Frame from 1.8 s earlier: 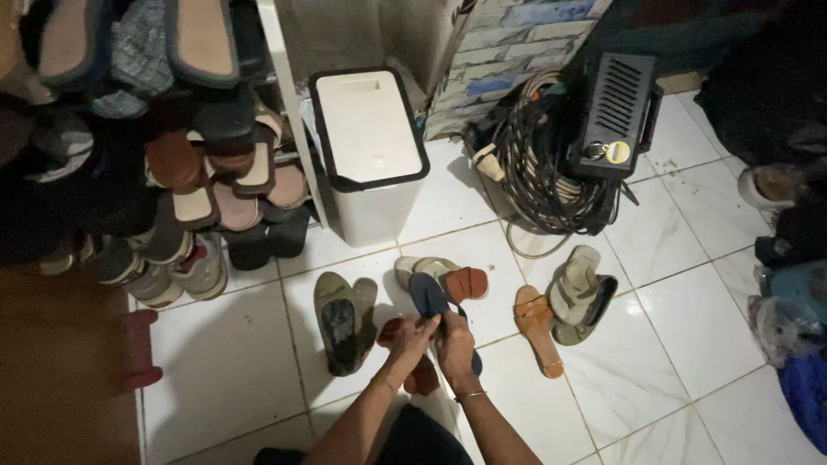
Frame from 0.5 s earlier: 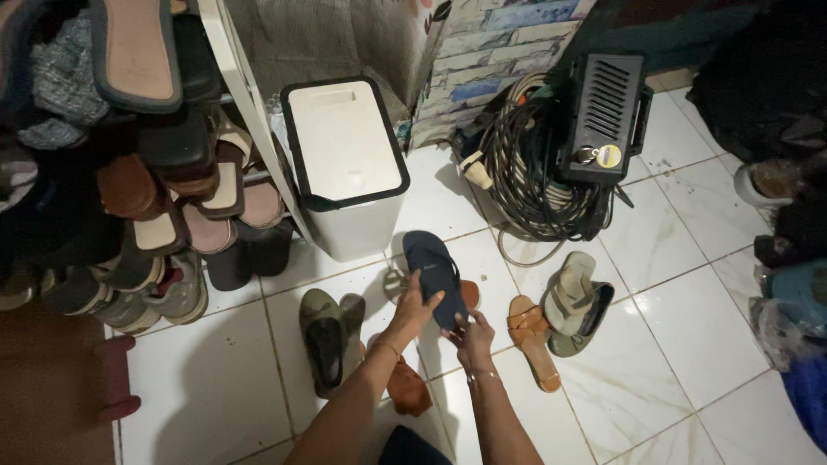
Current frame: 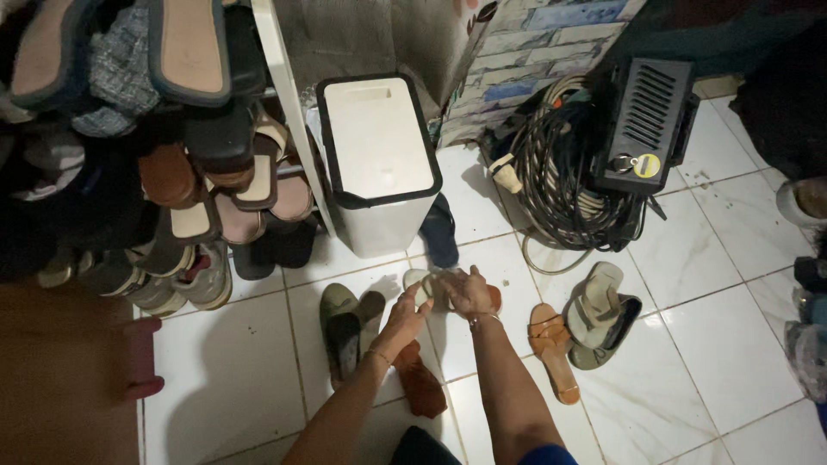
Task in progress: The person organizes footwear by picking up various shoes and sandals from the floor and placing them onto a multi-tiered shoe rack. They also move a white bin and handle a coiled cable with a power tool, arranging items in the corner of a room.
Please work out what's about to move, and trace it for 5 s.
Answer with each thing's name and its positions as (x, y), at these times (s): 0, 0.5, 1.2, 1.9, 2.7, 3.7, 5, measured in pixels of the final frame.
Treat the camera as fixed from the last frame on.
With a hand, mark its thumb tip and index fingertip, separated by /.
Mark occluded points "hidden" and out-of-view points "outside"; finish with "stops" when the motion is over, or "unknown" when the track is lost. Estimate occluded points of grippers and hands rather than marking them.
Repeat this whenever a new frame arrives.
reddish-brown sandal: (417, 378) (421, 379) (400, 354) (342, 319) (266, 276) (237, 256) (237, 256)
reddish-brown sandal: (491, 298) (478, 300) (420, 347) (351, 320) (270, 260) (257, 249) (257, 249)
olive green flat shoe: (341, 333) (341, 333) (341, 333) (341, 333) (341, 333) (337, 339) (326, 326)
orange-tan slide sandal: (370, 318) (370, 318) (370, 318) (370, 318) (370, 318) (370, 318) (361, 335)
left hand: (431, 302)/(417, 283) (420, 373)/(426, 360) (403, 367)/(410, 351) (361, 344)/(336, 312) (253, 321)/(217, 296) (320, 344)/(314, 325) (325, 366)/(323, 358)
right hand: (467, 274)/(465, 264) (464, 324)/(468, 300) (405, 372)/(411, 341) (368, 319)/(370, 304) (288, 269)/(294, 260) (323, 336)/(325, 313) (377, 355)/(387, 334)

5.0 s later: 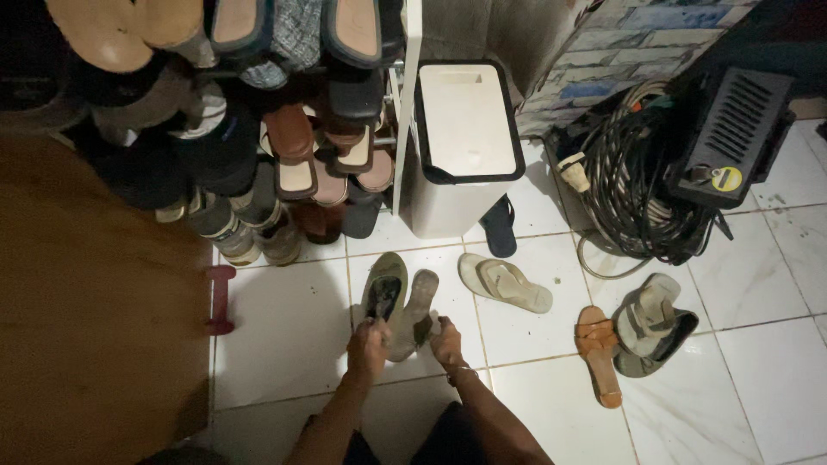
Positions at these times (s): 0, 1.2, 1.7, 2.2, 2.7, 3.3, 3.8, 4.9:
orange-tan slide sandal: (413, 314) (444, 300) (442, 325) (445, 321) (445, 321) (452, 325) (442, 326) (427, 333)
orange-tan slide sandal: (598, 354) (598, 354) (598, 354) (598, 354) (601, 354) (566, 350) (499, 323) (467, 330)
left hand: (381, 335)/(380, 328) (410, 342)/(415, 330) (463, 354)/(463, 316) (508, 362)/(508, 320) (502, 366)/(504, 331) (467, 350)/(479, 334) (445, 366)/(451, 328) (433, 360)/(428, 340)
right hand: (428, 334)/(439, 316) (440, 321)/(448, 303) (471, 329)/(479, 319) (559, 348)/(574, 342) (570, 350)/(577, 340) (560, 348)/(558, 349) (501, 341)/(501, 319) (449, 352)/(452, 343)

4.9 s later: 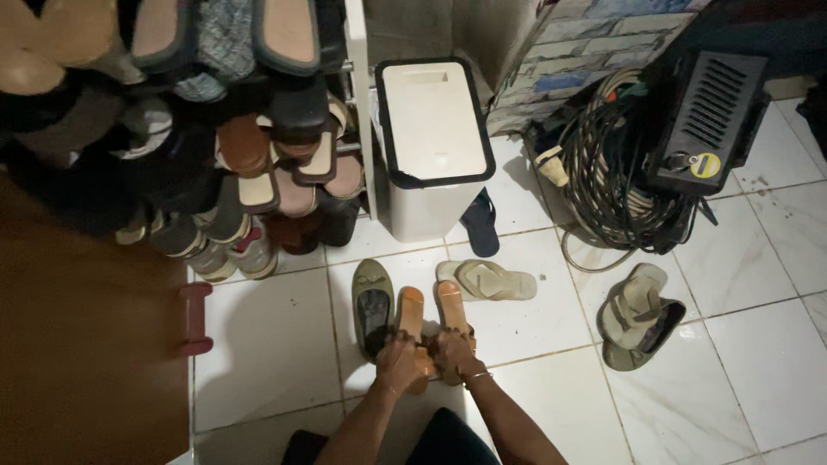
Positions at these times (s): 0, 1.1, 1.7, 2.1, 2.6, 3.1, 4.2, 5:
orange-tan slide sandal: (410, 336) (376, 314) (368, 314) (359, 345) (367, 332) (360, 325) (322, 304) (303, 296)
orange-tan slide sandal: (452, 328) (404, 293) (380, 311) (393, 332) (398, 320) (392, 311) (367, 294) (340, 297)
left hand: (417, 363)/(411, 342) (379, 332)/(365, 297) (364, 345)/(370, 305) (374, 354)/(357, 331) (390, 349)/(378, 348) (377, 355)/(370, 355) (335, 345)/(331, 338) (318, 347)/(303, 335)
right hand: (435, 352)/(438, 342) (407, 295)/(408, 301) (380, 316)/(370, 317) (410, 336)/(404, 328) (415, 341)/(428, 346) (402, 342)/(398, 346) (389, 321)/(386, 313) (373, 330)/(366, 308)

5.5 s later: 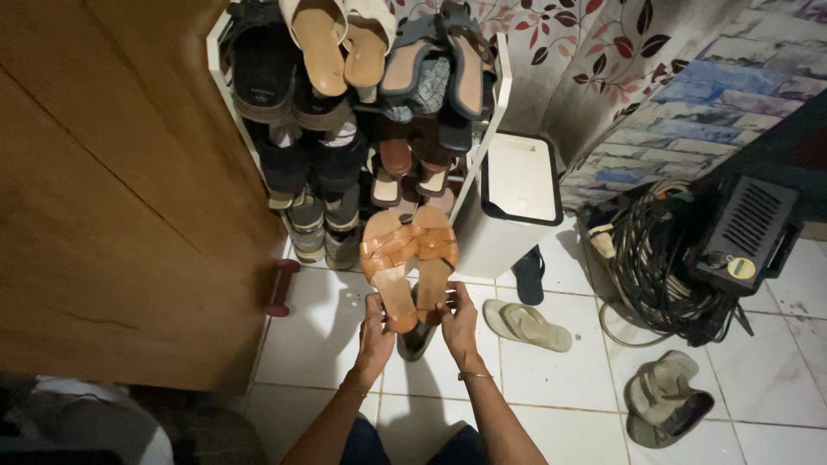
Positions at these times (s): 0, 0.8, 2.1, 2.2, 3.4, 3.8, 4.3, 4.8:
orange-tan slide sandal: (389, 269) (342, 177) (333, 212) (338, 211) (372, 150) (373, 142) (381, 146) (389, 155)
orange-tan slide sandal: (433, 262) (408, 174) (388, 218) (393, 219) (410, 164) (409, 155) (402, 157) (411, 168)
left hand: (393, 315)/(387, 300) (358, 235)/(347, 216) (352, 264)/(341, 245) (354, 259)/(344, 241) (364, 166)/(360, 143) (369, 157)/(355, 145) (381, 169)/(367, 149) (396, 224)/(373, 198)
right hand: (440, 303)/(442, 288) (420, 231)/(422, 208) (412, 256)/(405, 237) (414, 254)/(408, 236) (417, 177)/(419, 159) (418, 159)/(420, 148) (421, 163)/(428, 154) (445, 222)/(445, 209)

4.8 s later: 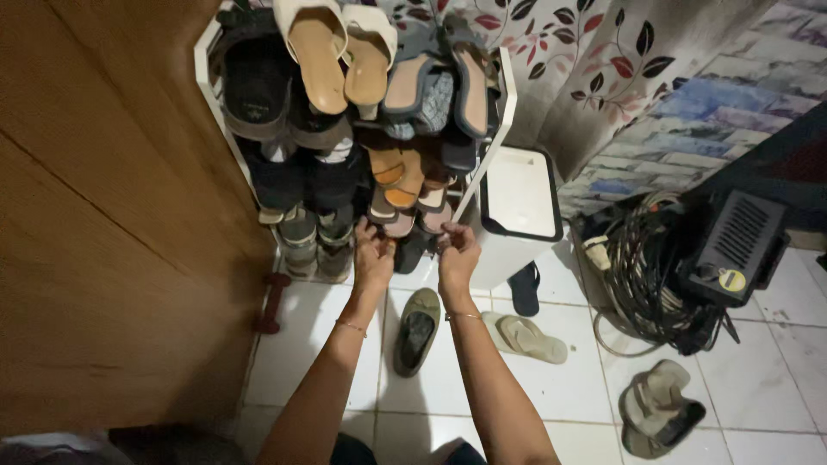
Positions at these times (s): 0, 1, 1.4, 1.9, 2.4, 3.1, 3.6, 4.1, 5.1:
beige flip-flop: (654, 397) (654, 397) (654, 397) (654, 397) (654, 397) (654, 397) (654, 397) (654, 397) (583, 360)
left hand: (392, 241)/(368, 214) (423, 392)/(414, 366) (439, 401)/(424, 370) (468, 408)/(454, 370) (509, 362)/(499, 327) (519, 367)/(513, 337) (521, 379)/(518, 348) (568, 386)/(565, 350) (513, 386)/(516, 359)
right hand: (444, 240)/(444, 227) (446, 386)/(460, 372) (466, 408)/(481, 388) (498, 410)/(516, 390) (526, 360)/(543, 340) (513, 368)/(526, 339) (531, 369)/(550, 353) (605, 394)/(628, 381) (565, 358)/(561, 350)

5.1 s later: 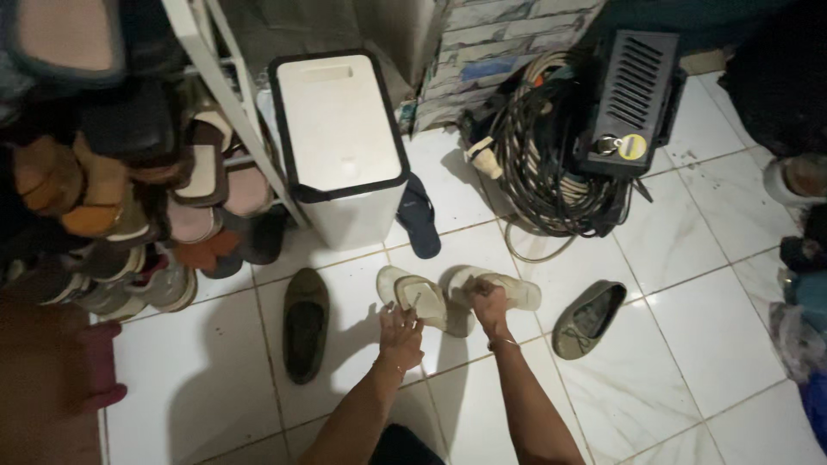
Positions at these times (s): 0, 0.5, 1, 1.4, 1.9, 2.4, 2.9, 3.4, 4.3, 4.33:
beige flip-flop: (420, 300) (402, 307) (375, 318) (370, 315) (370, 323) (353, 327) (320, 330) (271, 351) (201, 380) (201, 379)
beige flip-flop: (495, 288) (449, 283) (428, 309) (416, 309) (411, 315) (402, 319) (374, 319) (335, 330) (266, 347) (266, 347)
left hand: (419, 354)/(419, 319) (393, 347)/(396, 325) (382, 346)/(376, 327) (391, 355)/(380, 324) (388, 358)/(368, 338) (361, 354)/(344, 331) (313, 349)/(305, 335) (246, 369)/(249, 355) (181, 394)/(182, 383) (183, 393)/(184, 382)
right hand: (474, 294)/(470, 285) (413, 298)/(433, 272) (405, 314)/(397, 297) (407, 324)/(416, 298) (397, 343)/(432, 311) (391, 360)/(427, 320) (357, 354)/(389, 329) (313, 360)/(351, 340) (265, 371)/(279, 358) (258, 372)/(276, 356)

